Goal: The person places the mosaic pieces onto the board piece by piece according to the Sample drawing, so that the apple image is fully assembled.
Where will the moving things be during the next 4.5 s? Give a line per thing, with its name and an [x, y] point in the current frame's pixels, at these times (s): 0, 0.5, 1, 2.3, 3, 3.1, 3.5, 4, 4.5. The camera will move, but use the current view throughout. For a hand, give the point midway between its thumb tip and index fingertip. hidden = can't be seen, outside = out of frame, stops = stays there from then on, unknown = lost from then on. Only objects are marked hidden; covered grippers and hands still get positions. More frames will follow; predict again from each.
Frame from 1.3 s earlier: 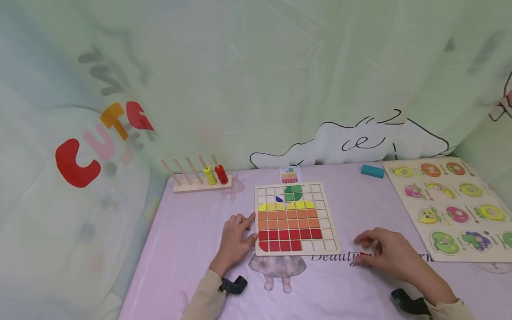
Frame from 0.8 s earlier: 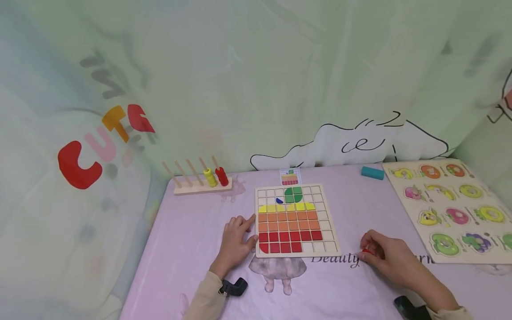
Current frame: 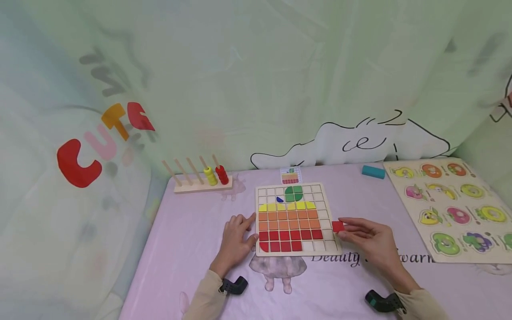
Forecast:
red square mosaic tile: [338, 227] [312, 239] [308, 246] stops
red quarter-circle mosaic tile: hidden [368, 237] [368, 237] [369, 239] [354, 219] [350, 218] [322, 242] [318, 244] [318, 245]
right hand: [351, 225] [325, 239] [320, 247] [378, 240] [365, 219] [361, 219] [333, 239] stops

